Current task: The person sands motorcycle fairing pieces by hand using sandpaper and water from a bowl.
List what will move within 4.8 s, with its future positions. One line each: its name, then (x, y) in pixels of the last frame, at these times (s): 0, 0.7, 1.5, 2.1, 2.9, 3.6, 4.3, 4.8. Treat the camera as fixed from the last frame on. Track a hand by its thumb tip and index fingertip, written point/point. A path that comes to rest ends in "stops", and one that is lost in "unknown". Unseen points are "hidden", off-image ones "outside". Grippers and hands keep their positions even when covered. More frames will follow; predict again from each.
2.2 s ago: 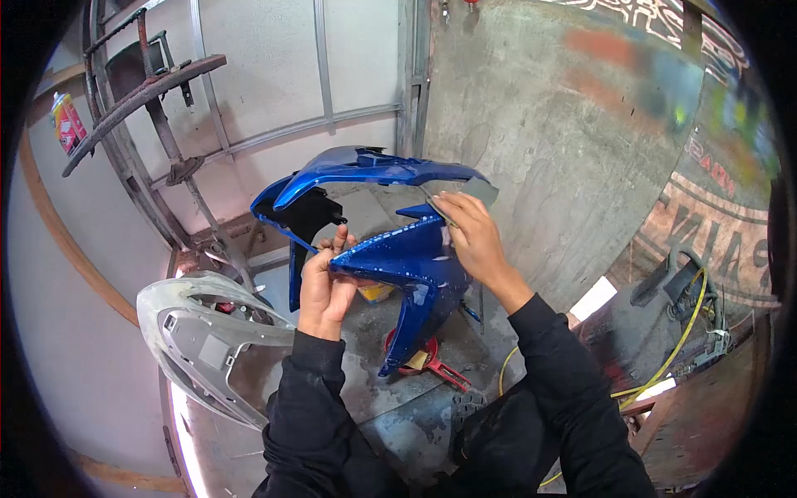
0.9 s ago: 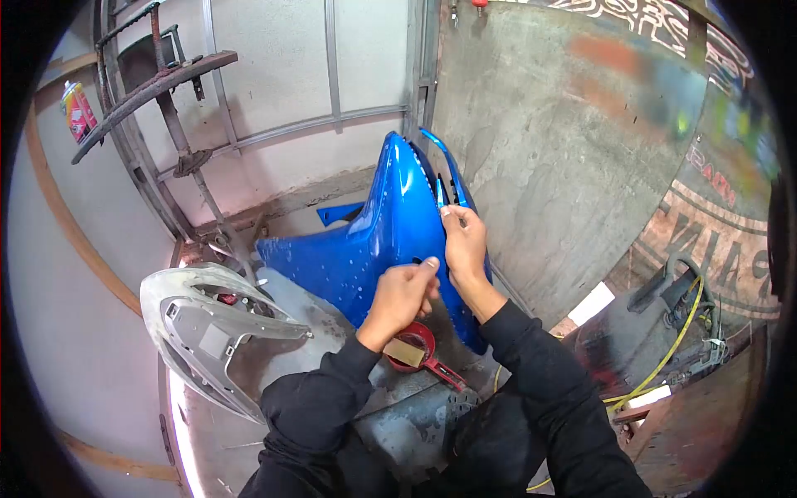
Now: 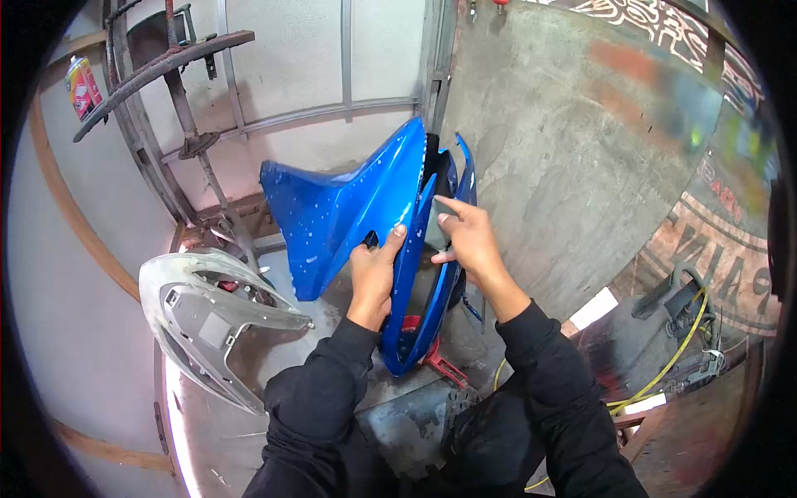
folded gray sandpaper: hidden (473, 182) (469, 210) (474, 213) (488, 204) (477, 205) (467, 205) (466, 203)
left hand: (401, 226)/(397, 226) (405, 234)/(396, 225) (401, 246)/(386, 229) (399, 246)/(386, 231) (401, 248)/(388, 235) (397, 245)/(384, 232) stops
right hand: (438, 215)/(435, 200) (452, 221)/(437, 199) (450, 246)/(425, 229) (448, 243)/(434, 217) (455, 234)/(444, 200) (450, 236)/(436, 207) (447, 249)/(422, 232) (449, 244)/(426, 225)

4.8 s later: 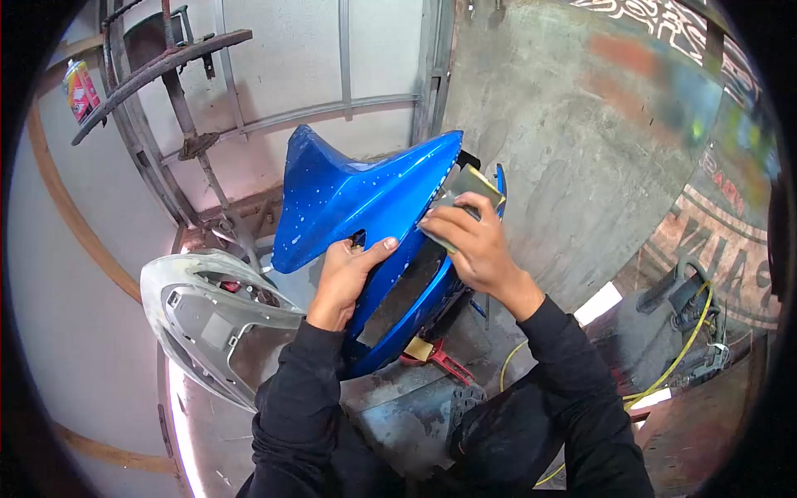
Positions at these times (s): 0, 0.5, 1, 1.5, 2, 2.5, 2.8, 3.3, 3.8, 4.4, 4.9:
folded gray sandpaper: (470, 197) (484, 194) (485, 195) (474, 211) (488, 193) (486, 199) (486, 200) (457, 221) (456, 218) (446, 226) (421, 215)
left hand: (398, 244)/(388, 230) (402, 243)/(388, 226) (401, 240)/(391, 227) (400, 240)/(391, 229) (403, 242)/(393, 229) (404, 242)/(395, 230) (400, 237)/(391, 229) (376, 224)/(394, 231) (367, 222)/(391, 229) (371, 224)/(392, 225) (378, 241)/(407, 232)
right hand: (453, 240)/(429, 220) (456, 232)/(443, 208) (449, 238)/(432, 211) (434, 256)/(423, 223) (451, 231)/(440, 196) (445, 238)/(436, 205) (447, 233)/(440, 197) (425, 262)/(410, 225) (422, 258)/(407, 217) (417, 267)/(403, 224) (397, 238)/(412, 196)

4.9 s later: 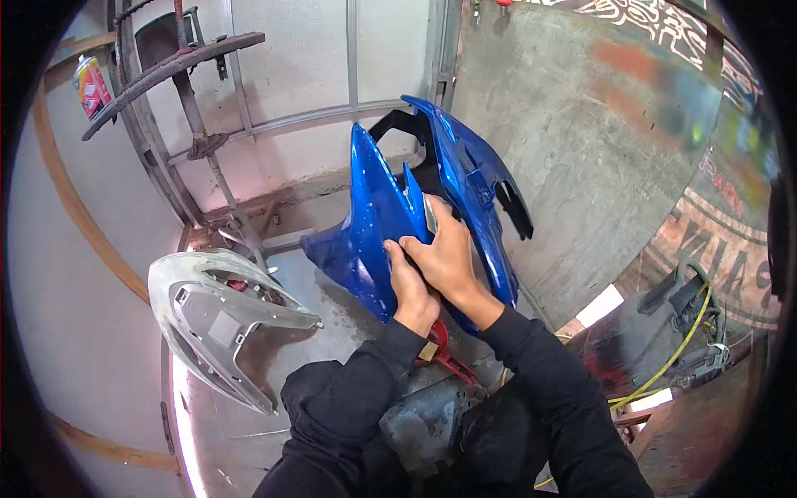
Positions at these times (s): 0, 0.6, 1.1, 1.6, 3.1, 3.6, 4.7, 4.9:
blue motorcycle fairing: (401, 218) (394, 258) (385, 282) (383, 293) (371, 276) (373, 271) (387, 295) (386, 295)
folded gray sandpaper: (430, 215) (429, 257) (393, 254) (386, 258) (420, 324) (432, 336) (434, 341) (439, 337)
red handled water bowl with sponge: (430, 345) (430, 345) (430, 345) (430, 345) (420, 338) (437, 344) (448, 346) (448, 346)
left hand: (387, 241)/(415, 233) (315, 227)/(342, 238) (315, 277)/(326, 275) (313, 289)/(328, 290) (326, 250)/(333, 256) (329, 246)/(334, 253) (358, 278)/(351, 276) (359, 277)/(348, 274)
right hand: (407, 237)/(421, 197) (423, 285)/(414, 240) (426, 281)/(406, 246) (423, 263)/(415, 250) (427, 329)/(423, 321) (434, 336)/(437, 337) (436, 342)/(436, 341) (445, 333)/(443, 332)

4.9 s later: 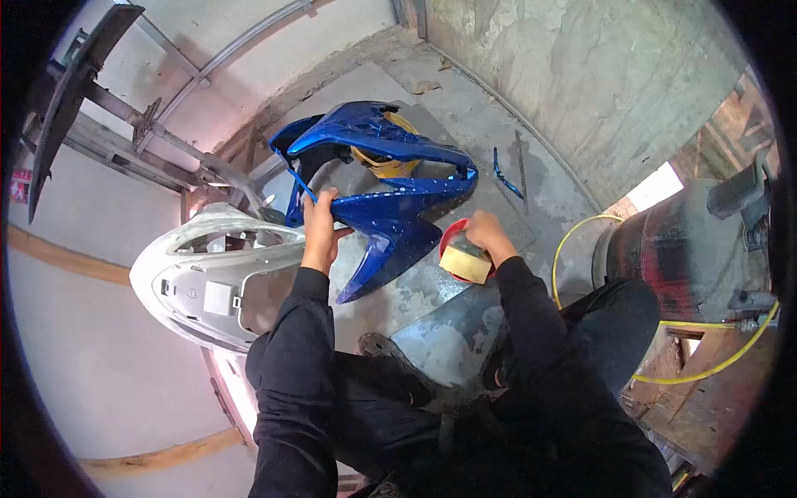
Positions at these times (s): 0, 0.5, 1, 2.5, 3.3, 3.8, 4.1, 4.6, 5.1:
blue motorcycle fairing: (377, 202) (379, 202) (372, 209) (356, 197) (371, 201) stops
folded gray sandpaper: (463, 234) (412, 186) (436, 193) (390, 193) (438, 194) (419, 200) (419, 200) (429, 188) (440, 198)
left hand: (333, 190)/(325, 187) (368, 222)/(358, 201) (355, 234)/(353, 214) stops
right hand: (469, 229)/(467, 227) (413, 208)/(405, 185) (422, 205)/(426, 188) (373, 216)/(372, 193) (419, 201)/(421, 186) (402, 216)/(401, 196) (404, 213)/(405, 194) (408, 202)/(409, 185) (418, 207)/(421, 189)

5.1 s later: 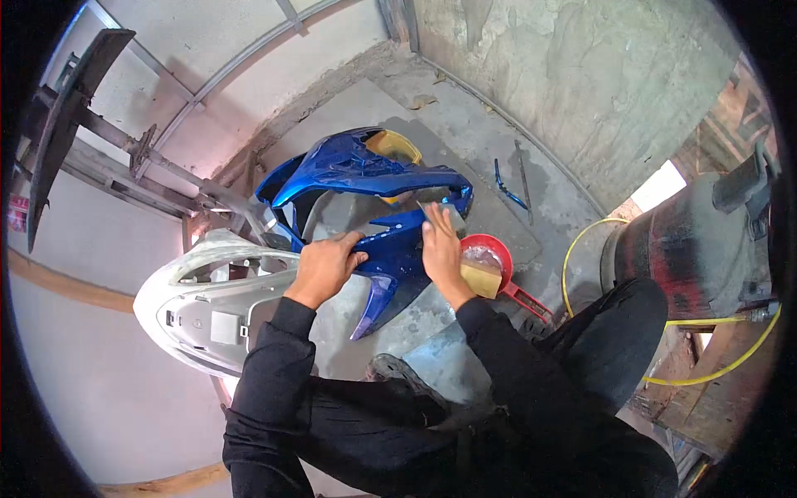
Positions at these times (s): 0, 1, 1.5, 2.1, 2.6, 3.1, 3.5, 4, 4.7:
folded gray sandpaper: (446, 217) (424, 225) (442, 219) (416, 220) (426, 223) (403, 218) (405, 220) (445, 216) (428, 212)
right hand: (424, 227)/(425, 209) (404, 238)/(405, 215) (419, 228)/(419, 210) (393, 233)/(394, 211) (407, 231)/(405, 216) (383, 234)/(380, 215) (388, 239)/(383, 219) (423, 222)/(422, 205) (407, 223)/(406, 205)

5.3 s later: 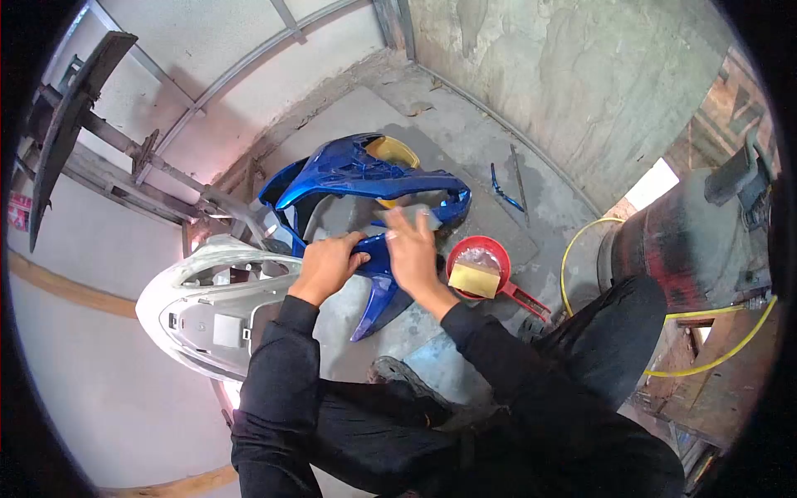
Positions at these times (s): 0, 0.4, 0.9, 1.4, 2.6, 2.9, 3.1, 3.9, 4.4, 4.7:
folded gray sandpaper: (413, 220) (402, 221) (451, 214) (443, 222) (415, 224) (417, 221) (456, 212) (433, 221) (457, 214) (450, 218)
left hand: (367, 257)/(361, 239) (367, 258)/(361, 242) (369, 256)/(361, 240) (366, 258)/(359, 241) (366, 257)/(361, 241) (368, 257)/(362, 239) (371, 256)/(364, 236) (368, 259)/(362, 240) (370, 261)/(359, 228) (392, 255)/(381, 215)
right hand: (389, 235)/(387, 217) (385, 238)/(381, 217) (432, 215)/(431, 200) (427, 235)/(426, 217) (398, 246)/(396, 225) (399, 244)/(395, 222) (438, 214)/(438, 202) (419, 232)/(420, 213) (437, 218)/(439, 205) (429, 224)/(431, 207)

